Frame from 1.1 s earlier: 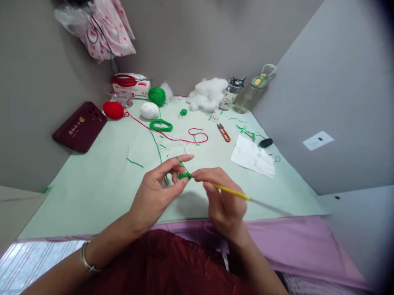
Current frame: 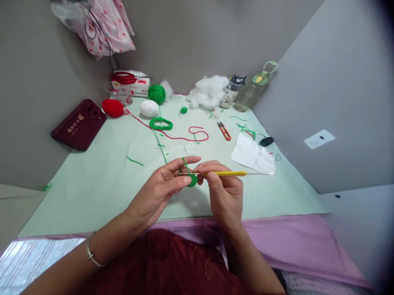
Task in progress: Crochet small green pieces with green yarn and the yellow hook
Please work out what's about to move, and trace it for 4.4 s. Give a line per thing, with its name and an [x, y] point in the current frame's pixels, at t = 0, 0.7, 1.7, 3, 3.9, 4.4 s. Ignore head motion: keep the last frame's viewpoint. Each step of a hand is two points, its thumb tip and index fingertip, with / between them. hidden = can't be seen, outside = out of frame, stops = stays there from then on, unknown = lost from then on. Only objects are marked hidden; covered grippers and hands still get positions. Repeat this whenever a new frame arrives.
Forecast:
yellow crochet hook: [230, 174] [229, 168] [223, 211] [233, 168] [234, 181] [231, 181]
right hand: [210, 171]/[201, 172] [217, 167]/[208, 173] [200, 185]/[189, 180] [219, 167]/[208, 170] [204, 178]/[195, 175] [209, 173]/[200, 173]

